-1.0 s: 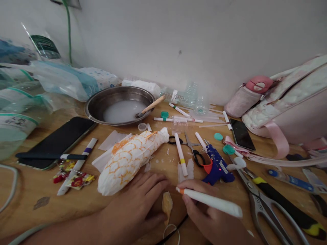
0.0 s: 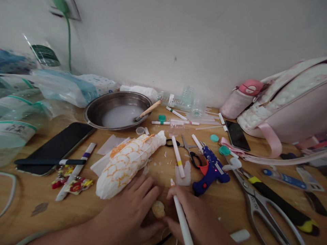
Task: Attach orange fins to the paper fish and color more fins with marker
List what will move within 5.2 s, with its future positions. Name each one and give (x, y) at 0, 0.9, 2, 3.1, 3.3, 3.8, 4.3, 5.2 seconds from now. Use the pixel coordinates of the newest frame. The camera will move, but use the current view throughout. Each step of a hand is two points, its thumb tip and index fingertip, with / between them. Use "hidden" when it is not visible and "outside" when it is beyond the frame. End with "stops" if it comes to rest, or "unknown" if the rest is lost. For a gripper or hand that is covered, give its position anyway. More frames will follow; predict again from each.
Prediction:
white marker with orange band: (181, 214) (186, 215) (200, 212) (208, 211) (211, 210) (214, 211) (211, 205) (202, 210)
small orange and white paper fin: (159, 210) (162, 213) (161, 228) (167, 201) (168, 199) (169, 203) (167, 201) (166, 193)
left hand: (157, 218)/(160, 203) (160, 208)/(156, 214) (168, 215)/(147, 233) (169, 200)/(162, 220) (168, 201)/(161, 223) (162, 187)/(162, 216) (168, 198)/(155, 210) (166, 221)/(169, 207)
right hand: (172, 223)/(167, 207) (172, 221)/(169, 211) (168, 215)/(177, 200) (177, 191)/(187, 188) (184, 186)/(188, 186) (180, 192)/(188, 189) (183, 191)/(192, 188) (178, 191)/(172, 191)

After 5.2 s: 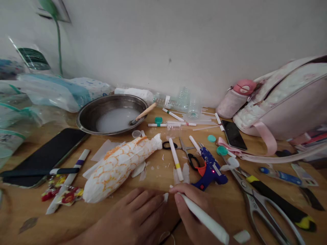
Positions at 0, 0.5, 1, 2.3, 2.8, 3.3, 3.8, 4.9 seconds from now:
white marker with orange band: (201, 214) (194, 198) (193, 197) (191, 211) (194, 207) (195, 204) (194, 204) (193, 208)
left hand: (165, 228)/(168, 213) (160, 224)/(165, 212) (162, 221)/(165, 212) (159, 216)/(164, 212) (163, 220)/(163, 214) (157, 218)/(161, 215) (155, 216)/(162, 213) (154, 216)/(161, 215)
right hand: (176, 196)/(170, 197) (175, 197)/(178, 202) (174, 196)/(177, 200) (174, 209)/(173, 211) (176, 203)/(176, 208) (175, 202)/(176, 207) (175, 200)/(176, 206) (175, 205)/(174, 210)

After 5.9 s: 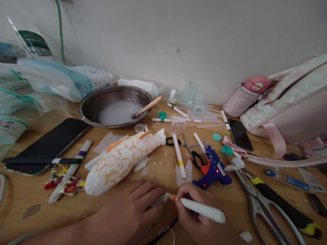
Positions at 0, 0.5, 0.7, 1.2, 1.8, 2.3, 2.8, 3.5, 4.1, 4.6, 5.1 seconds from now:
white marker with orange band: (197, 208) (197, 210) (194, 213) (195, 211) (194, 219) (195, 222) (192, 226) (195, 224) (195, 224) (196, 220) (196, 219)
left hand: (159, 218)/(165, 210) (158, 214)/(164, 211) (157, 211)/(165, 209) (161, 205)/(165, 204) stops
right hand: (179, 202)/(178, 207) (178, 205)/(177, 209) (176, 208)/(176, 211) (176, 207)/(175, 211) (173, 215)/(171, 216) (175, 214)/(172, 215) (175, 215)/(171, 216) (178, 214)/(173, 216) (176, 212)/(172, 214) stops

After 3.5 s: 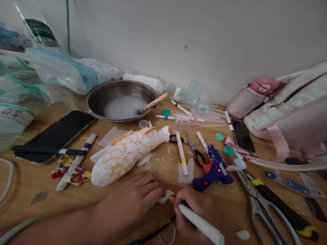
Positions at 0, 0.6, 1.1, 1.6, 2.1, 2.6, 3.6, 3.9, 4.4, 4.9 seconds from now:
white marker with orange band: (197, 219) (196, 219) (198, 215) (198, 214) (198, 215) (199, 211) (202, 212) (200, 212) (201, 210) (202, 209)
right hand: (180, 209)/(175, 211) (178, 207)/(174, 208) (179, 204)/(175, 207) (178, 205)/(175, 207) (179, 204)/(176, 207) (181, 200)/(178, 204) (182, 199)/(180, 203) (181, 203)/(177, 206) (181, 201)/(179, 206) (182, 200)/(179, 204)

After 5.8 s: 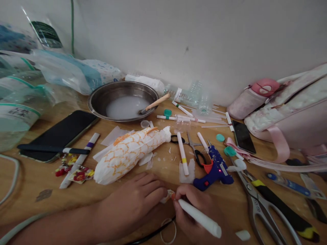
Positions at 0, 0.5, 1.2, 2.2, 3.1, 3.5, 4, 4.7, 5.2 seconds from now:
white marker with orange band: (196, 214) (195, 216) (196, 214) (196, 210) (201, 211) (198, 213) (212, 200) (196, 217) (200, 213)
small orange and white paper fin: (167, 196) (167, 197) (166, 196) (167, 196) (168, 195) (167, 195) (167, 195) (161, 222) (168, 201)
left hand: (165, 200)/(166, 203) (166, 200)/(167, 202) (167, 200)/(168, 202) (165, 200)/(165, 202) (164, 200)/(166, 202) (165, 199)/(164, 204) (162, 199)/(166, 203) (168, 205)/(159, 216) (164, 194)/(155, 206)
right hand: (179, 202)/(176, 205) (177, 205)/(174, 207) (177, 205)/(175, 208) (178, 200)/(176, 203) (182, 199)/(179, 203) (183, 200)/(180, 203) (190, 187)/(186, 188) (168, 214)/(175, 204) (171, 203)/(178, 193)

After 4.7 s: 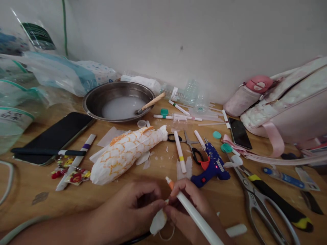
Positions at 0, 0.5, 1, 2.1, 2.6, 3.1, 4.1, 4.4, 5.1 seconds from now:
white marker with orange band: (193, 212) (197, 208) (194, 207) (202, 209) (208, 210) (189, 210) (190, 209) (210, 211) (198, 225)
small orange and white paper fin: (159, 219) (165, 198) (167, 202) (169, 205) (168, 195) (158, 200) (161, 196) (158, 194) (159, 196)
left hand: (165, 202)/(157, 214) (161, 192)/(152, 204) (163, 197)/(153, 207) (153, 207)/(167, 208) (159, 205)/(167, 192) (173, 206)/(161, 214) (164, 194)/(152, 206) (162, 192)/(149, 202) (160, 195)/(147, 204)
right hand: (165, 211)/(172, 201) (169, 200)/(175, 190) (173, 203)/(174, 197) (170, 197)/(178, 196) (174, 191)/(185, 190) (170, 207)/(173, 199) (170, 197)/(176, 188) (192, 202)/(185, 188) (179, 213)/(172, 205)

